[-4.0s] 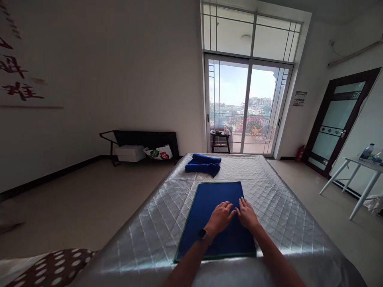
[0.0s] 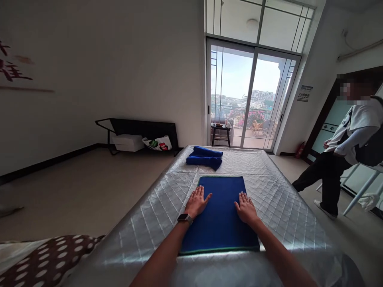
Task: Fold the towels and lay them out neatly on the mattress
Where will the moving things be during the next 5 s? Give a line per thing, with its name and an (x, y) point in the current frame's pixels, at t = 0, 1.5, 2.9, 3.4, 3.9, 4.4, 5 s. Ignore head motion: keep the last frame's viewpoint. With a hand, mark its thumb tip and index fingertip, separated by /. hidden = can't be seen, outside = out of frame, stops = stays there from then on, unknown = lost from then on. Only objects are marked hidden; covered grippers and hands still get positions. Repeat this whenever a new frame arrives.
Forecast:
folded blue towel with green trim: (221, 211) (221, 211) (219, 205) (222, 205) (241, 208) (258, 218) (272, 216)
left hand: (211, 194)/(203, 187) (201, 218)/(198, 205) unknown
right hand: (234, 201)/(239, 192) (235, 202)/(239, 193) (240, 178)/(240, 175) (244, 176)/(243, 175) (283, 179)/(281, 179) (322, 199)/(316, 188) (340, 192)/(332, 189)

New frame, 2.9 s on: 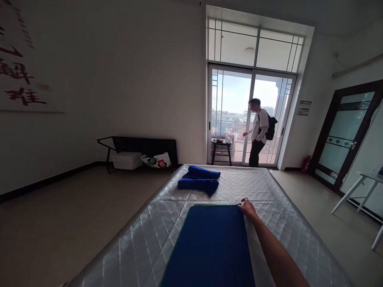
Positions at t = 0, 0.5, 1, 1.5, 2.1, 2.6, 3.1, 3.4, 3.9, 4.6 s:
folded blue towel with green trim: (212, 246) (216, 246) (236, 272) outside outside (257, 171) (251, 189) stops
blue towel: (198, 185) (198, 185) (198, 185) (198, 185) (198, 185) (198, 185) (198, 185) (198, 185) (197, 185) (186, 226)
right hand: (240, 206)/(240, 201) (245, 203)/(243, 202) (293, 216)/(289, 213) (362, 270)/(343, 240) outside/(370, 245) (295, 157)/(295, 159) (280, 199)/(277, 198) (275, 196)/(272, 194) (211, 193)/(213, 181) (203, 250)/(195, 247)

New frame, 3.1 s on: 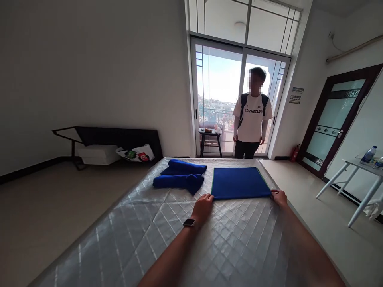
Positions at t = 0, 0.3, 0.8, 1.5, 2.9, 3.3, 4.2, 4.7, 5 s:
blue towel: (178, 183) (178, 183) (176, 181) (150, 243) outside outside outside (193, 250) (198, 262)
left hand: (209, 198)/(214, 199) (197, 212)/(203, 213) (146, 252)/(149, 259) (177, 268)/(183, 240) outside unknown
right hand: (270, 191)/(268, 190) (265, 188)/(262, 186) (195, 189)/(198, 175) (177, 266)/(166, 264) outside outside (321, 205)/(325, 219) (305, 260)/(299, 255) (302, 280)/(296, 280)

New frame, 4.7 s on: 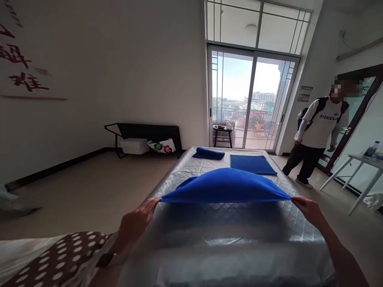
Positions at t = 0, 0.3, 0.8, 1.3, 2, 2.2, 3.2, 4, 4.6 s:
blue towel: (226, 187) (227, 200) (228, 209) stops
left hand: (154, 203)/(160, 198) (159, 224)/(166, 222) (159, 203)/(163, 202) (178, 182)/(179, 183) (189, 189)/(190, 184) stops
right hand: (291, 198)/(288, 199) (290, 214)/(286, 216) (286, 208)/(285, 212) (268, 188)/(267, 184) (269, 189)/(269, 184) (270, 187)/(269, 183) (269, 190)/(269, 184) (226, 190)/(226, 184) (266, 188)/(267, 183)

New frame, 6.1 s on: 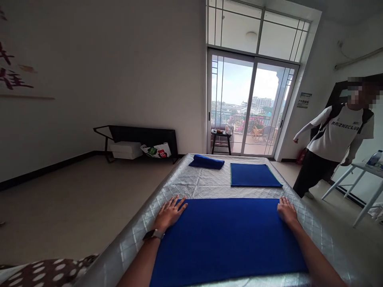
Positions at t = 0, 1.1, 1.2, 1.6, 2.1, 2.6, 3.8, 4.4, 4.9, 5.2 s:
left hand: (185, 206)/(184, 197) (185, 205)/(185, 197) (185, 205)/(184, 197) (185, 206)/(184, 197) (185, 206)/(184, 197) (184, 206)/(184, 197) (184, 204)/(184, 195) (185, 204)/(185, 195) (184, 203)/(186, 197) (178, 233)/(181, 221)
right hand: (277, 203)/(278, 196) (278, 203)/(282, 197) (277, 202)/(279, 196) (225, 208)/(228, 198) (265, 204)/(266, 197) (248, 203)/(249, 195) (259, 203)/(259, 194) (262, 217)/(265, 207) (285, 217)/(288, 208) (285, 217)/(288, 208)

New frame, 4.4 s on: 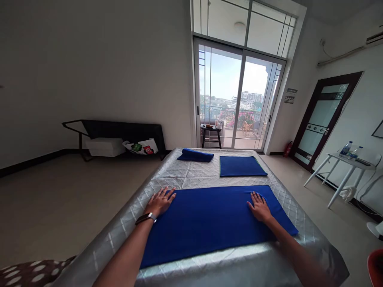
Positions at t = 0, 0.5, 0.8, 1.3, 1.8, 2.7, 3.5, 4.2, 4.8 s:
left hand: (174, 195)/(174, 188) (173, 194)/(175, 188) (168, 221)/(171, 211) (165, 229)/(165, 214) unknown
right hand: (248, 201)/(251, 193) (267, 200)/(271, 192) (268, 199)/(271, 192) (209, 225)/(213, 209) (269, 212)/(272, 202) (234, 197)/(235, 190) (264, 190)/(267, 185) (210, 197)/(213, 188) (262, 189)/(264, 184)

